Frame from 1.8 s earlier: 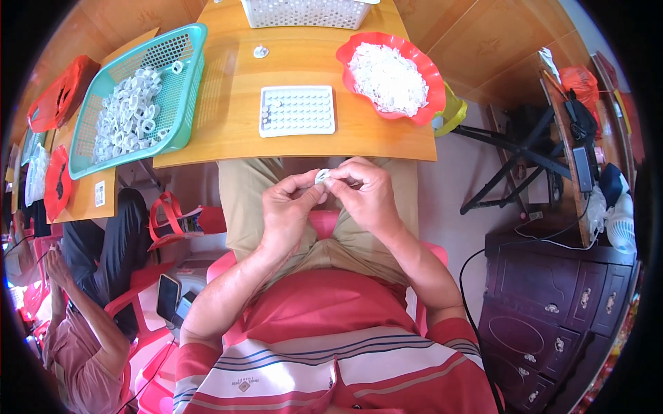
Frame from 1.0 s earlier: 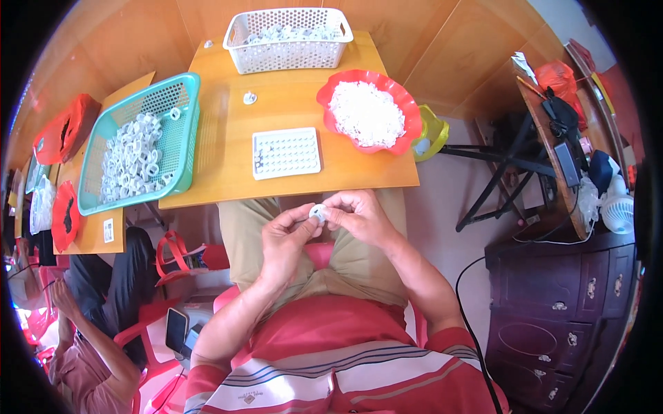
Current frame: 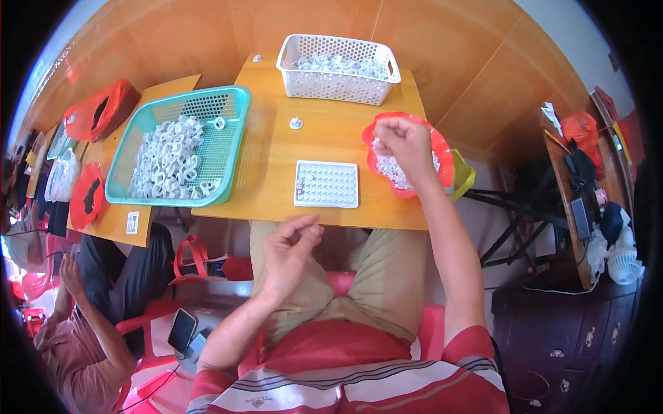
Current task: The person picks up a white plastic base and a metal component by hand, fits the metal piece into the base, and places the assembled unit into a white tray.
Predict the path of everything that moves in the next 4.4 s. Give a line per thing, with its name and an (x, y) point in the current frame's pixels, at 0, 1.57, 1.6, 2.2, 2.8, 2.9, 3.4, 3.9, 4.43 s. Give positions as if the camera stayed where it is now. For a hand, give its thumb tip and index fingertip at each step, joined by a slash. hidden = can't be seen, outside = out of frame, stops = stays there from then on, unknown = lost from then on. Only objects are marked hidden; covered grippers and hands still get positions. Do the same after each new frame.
white plastic ring base: (220, 123) (223, 131) (229, 136) (289, 196) (309, 205) (312, 206) (314, 210) (307, 210) (314, 211)
left hand: (314, 228)/(314, 216) (223, 134)/(226, 125) (229, 137)/(231, 127) (285, 195)/(288, 185) (302, 209)/(305, 195) (304, 211)/(307, 197) (308, 214)/(307, 200) (306, 210)/(304, 198) (316, 212)/(312, 197)
right hand: (381, 127)/(379, 125) (358, 199)/(356, 193) (355, 197)/(354, 191) (320, 179)/(316, 171) (346, 181)/(346, 171) (346, 182)/(346, 173) (323, 205)/(321, 201) (320, 219)/(320, 222) (391, 160)/(394, 156)

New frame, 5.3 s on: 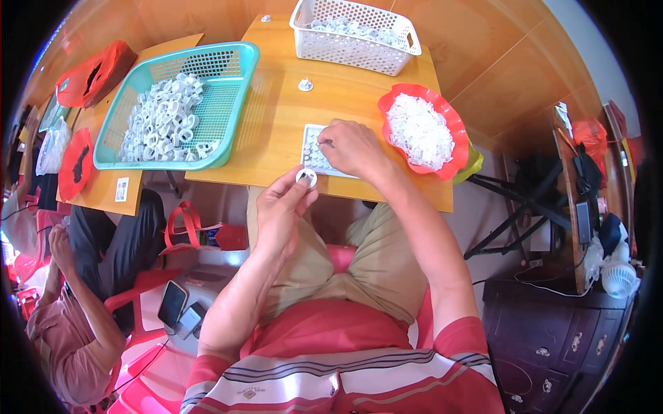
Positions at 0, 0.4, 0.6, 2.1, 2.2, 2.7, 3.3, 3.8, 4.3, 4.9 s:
small metal component: (307, 157) (307, 157) (307, 157) (307, 157) (307, 157) (317, 158) (330, 160) (320, 176) hidden hidden
left hand: (302, 181)/(303, 168) (301, 180)/(305, 166) (306, 181)/(307, 167) (307, 184)/(308, 172) (303, 182)/(303, 171) (295, 177)/(296, 168) (298, 178)/(298, 168) (305, 181)/(307, 171) (309, 183)/(310, 173) (313, 187)/(312, 177)
right hand: (328, 144)/(325, 144) (334, 166)/(333, 164) (328, 180)/(327, 178) (325, 169)/(325, 160) (321, 160)/(319, 150) (321, 149)/(317, 146) (334, 163)/(331, 161) (327, 179)/(324, 173) (328, 181)/(326, 176) (329, 187)/(326, 183)

